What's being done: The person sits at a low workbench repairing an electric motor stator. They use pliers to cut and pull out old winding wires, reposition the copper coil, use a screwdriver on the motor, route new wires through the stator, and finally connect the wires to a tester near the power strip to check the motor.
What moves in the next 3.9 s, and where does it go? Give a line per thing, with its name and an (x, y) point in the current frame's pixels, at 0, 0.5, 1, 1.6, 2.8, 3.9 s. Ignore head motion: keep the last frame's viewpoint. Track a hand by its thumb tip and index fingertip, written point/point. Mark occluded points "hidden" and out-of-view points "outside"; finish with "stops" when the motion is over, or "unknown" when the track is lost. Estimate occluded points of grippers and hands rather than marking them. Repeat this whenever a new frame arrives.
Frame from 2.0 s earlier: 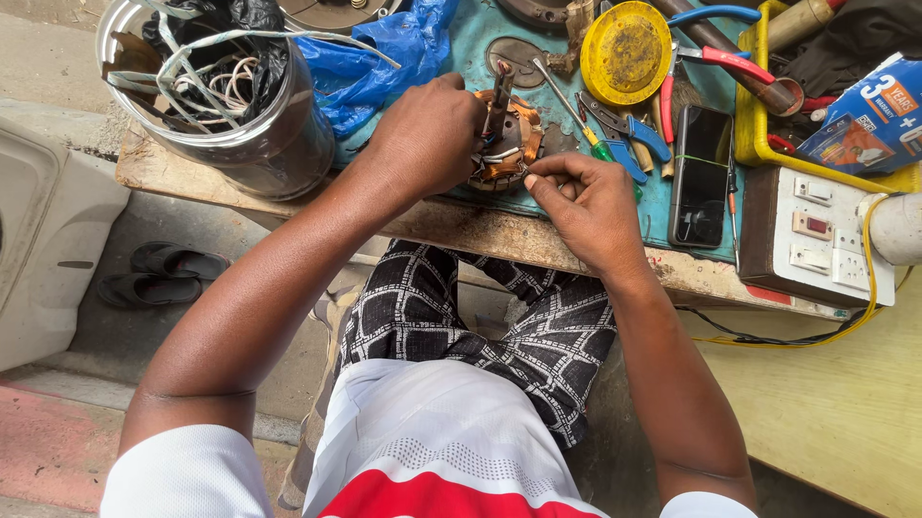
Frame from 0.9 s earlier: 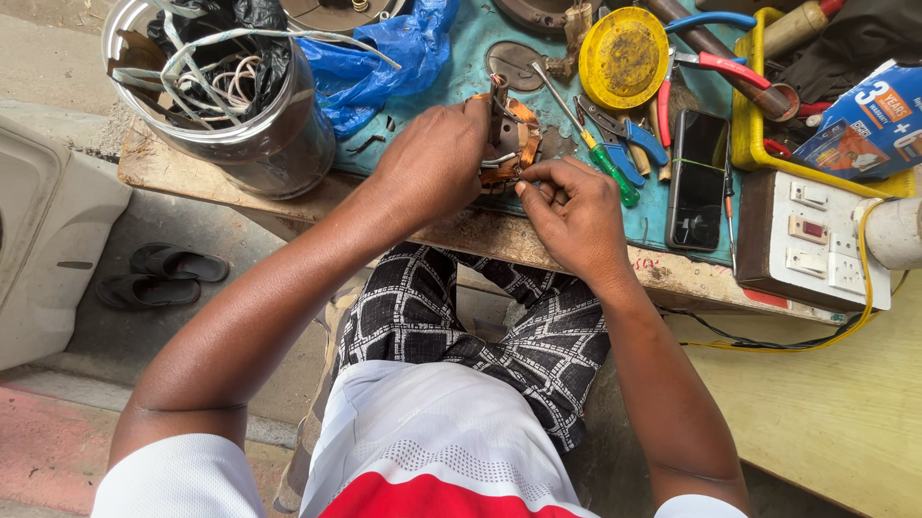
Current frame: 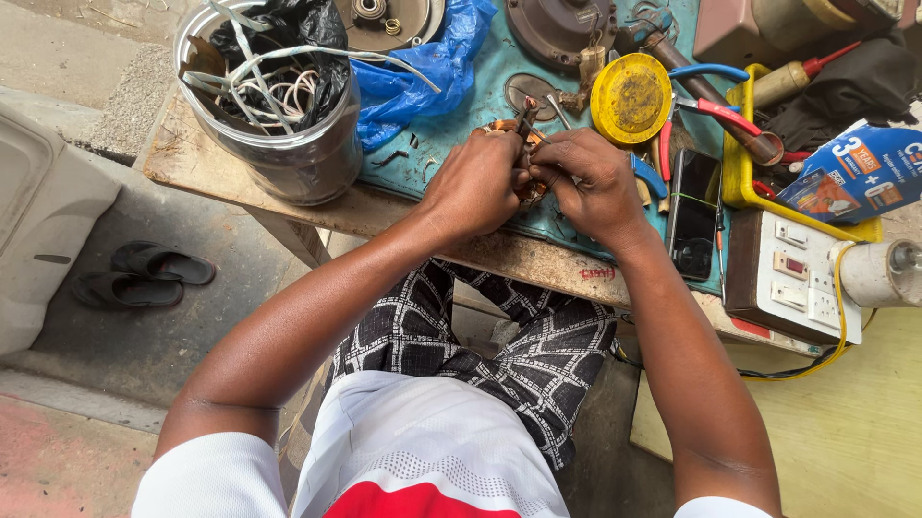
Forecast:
motor stator with copper coils: (519, 161) (514, 170) (508, 165) (504, 165) stops
left hand: (520, 178)/(513, 172) (505, 170)/(498, 164) (501, 171)/(495, 142) (507, 185)/(495, 147) (498, 183)/(498, 174) (489, 202)/(488, 196)
right hand: (535, 169)/(537, 156) (523, 182)/(522, 169) (521, 184)/(519, 170) (517, 181)/(518, 163) (517, 180)/(528, 176) (721, 179)/(716, 161)

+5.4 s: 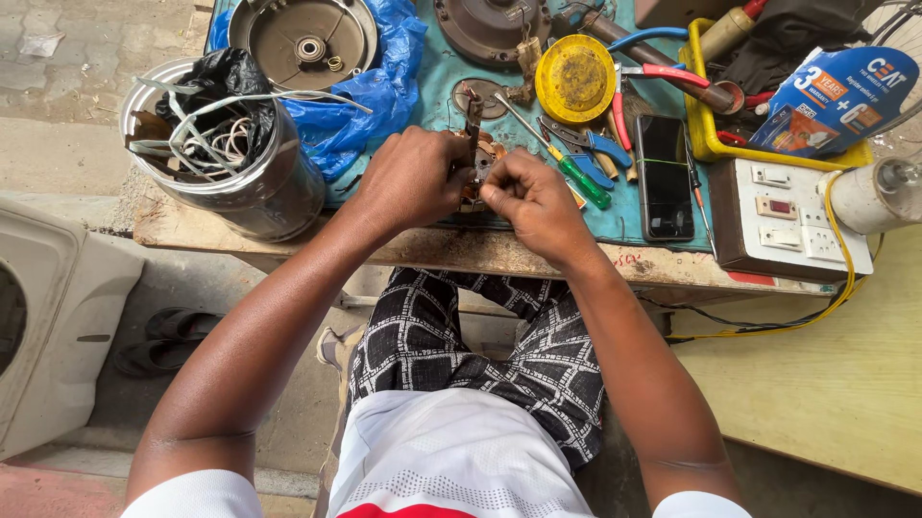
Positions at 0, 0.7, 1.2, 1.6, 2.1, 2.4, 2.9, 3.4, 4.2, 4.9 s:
motor stator with copper coils: (474, 170) (474, 170) (473, 169) (467, 167) (467, 166) (462, 162) (460, 164) (462, 163) (455, 165) (464, 167)
left hand: (465, 179)/(466, 168) (469, 176)/(459, 167) (469, 166)/(459, 159) (475, 171)/(482, 175) (475, 189)/(472, 184) (474, 189)/(468, 185) (467, 189)/(461, 180) (471, 175)/(470, 178) (450, 200)/(442, 200) (461, 195)/(448, 199)
right hand: (480, 191)/(490, 193) (488, 178)/(493, 181) (487, 183)/(492, 186) (487, 185)/(481, 174) (480, 171)/(484, 164) (480, 175)/(478, 167) (483, 178)/(473, 163) (479, 188)/(490, 153) (471, 180)/(478, 170) (485, 176)/(491, 181)

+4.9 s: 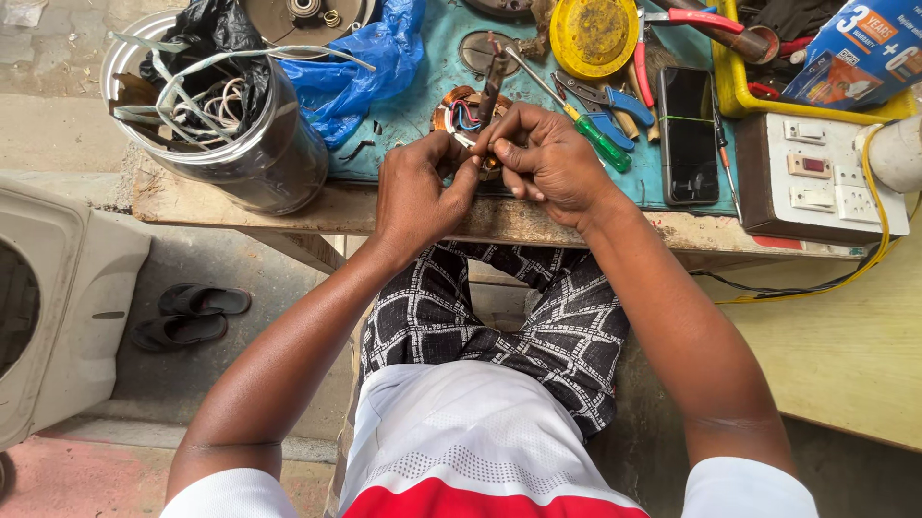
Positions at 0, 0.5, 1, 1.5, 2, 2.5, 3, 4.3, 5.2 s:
left hand: (470, 163)/(457, 167) (464, 159)/(447, 167) (464, 154)/(448, 164) (488, 147)/(494, 143) (475, 144)/(468, 150) (474, 147)/(466, 147) (475, 146)/(468, 144) (471, 178)/(462, 175) (474, 182)/(461, 197)
right hand: (495, 141)/(501, 146) (498, 152)/(503, 151) (504, 151)/(500, 145) (494, 145)/(493, 137) (487, 149)/(482, 130) (479, 147)/(475, 136) (483, 150)/(502, 116) (491, 169)/(491, 160) (483, 163)/(495, 157)

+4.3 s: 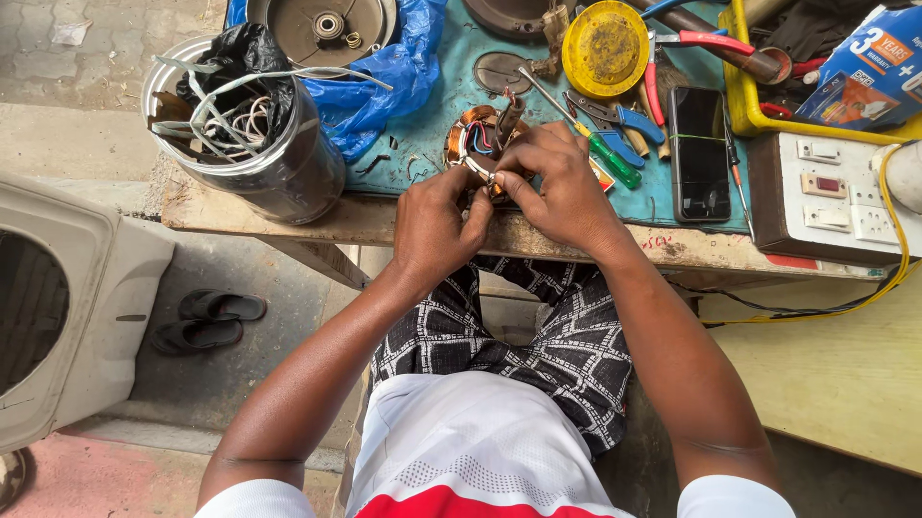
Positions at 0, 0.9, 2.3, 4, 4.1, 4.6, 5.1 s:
red-handled wire cutters: (666, 49) (666, 49) (666, 49) (666, 49) (740, 60) (569, 194) (541, 167)
thin piece of wire: hidden hidden (562, 153) (477, 209) (476, 209) (487, 202) (488, 194)
left hand: (483, 192)/(474, 189) (485, 196)/(473, 210) (474, 146)/(479, 118) (482, 161)/(479, 140) (482, 159)/(478, 138) (487, 153)/(477, 134) (493, 153)/(480, 131)
right hand: (502, 183)/(503, 174) (495, 177)/(507, 171) (508, 166)/(509, 152) (671, 86)/(730, 19) (722, 80)/(740, 49) (591, 225)/(573, 170) (580, 199)/(555, 141)

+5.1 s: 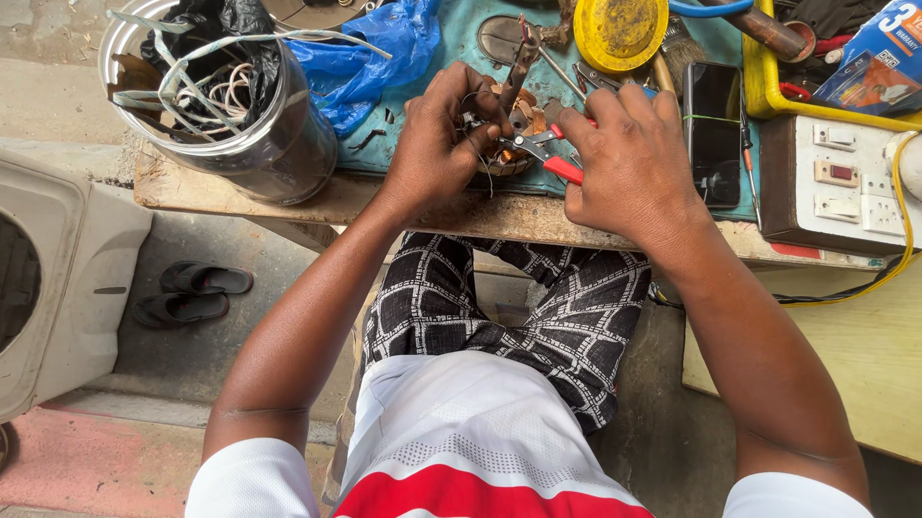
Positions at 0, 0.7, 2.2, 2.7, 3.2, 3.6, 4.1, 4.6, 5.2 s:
red-handled wire cutters: (550, 151) (550, 152) hidden (723, 43) stops
thin piece of wire: (487, 173) (487, 170) hidden hidden (485, 273) (579, 229) hidden hidden hidden
left hand: (494, 129)/(481, 105) (496, 129)/(483, 106) (439, 281)/(448, 263) (485, 296)/(501, 265) (453, 310)/(482, 271) (389, 292)/(391, 284) (398, 314)/(358, 283) (461, 169)/(437, 90) (513, 203)/(460, 131)

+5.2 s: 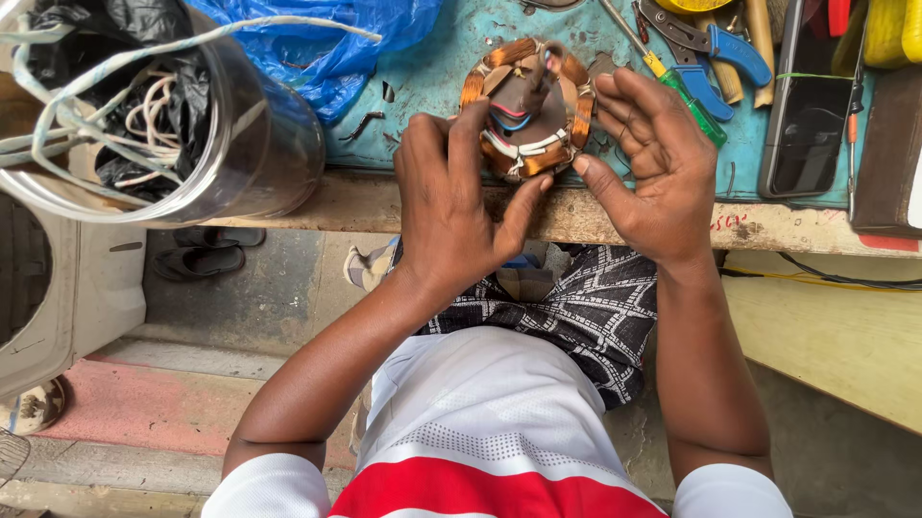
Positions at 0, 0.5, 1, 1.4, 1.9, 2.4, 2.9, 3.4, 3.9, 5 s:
motor stator with copper coils: (526, 111) (530, 113) (530, 108) (515, 98) (501, 99) (501, 99) (501, 99) (505, 100) (507, 92) (504, 101)
thin piece of wire: hidden hidden hidden hidden hidden (556, 239) (622, 207) (585, 161) (577, 163) (555, 151)
left hand: (541, 182)/(479, 97) (507, 171)/(499, 132) (530, 187)/(528, 144) (535, 163)/(522, 127) (509, 179)/(506, 141) (517, 261)/(542, 232) (478, 204)/(472, 206) (500, 166)/(502, 135) (519, 144)/(520, 128) (479, 137)/(475, 96)
right hand: (581, 162)/(624, 83) (588, 162)/(622, 86) (585, 150)/(609, 75) (609, 128)/(630, 62) (612, 192)/(617, 177) (567, 256)/(578, 239) (630, 210)/(639, 206) (587, 178)/(603, 170) (581, 182)/(597, 173) (567, 171)/(581, 165)

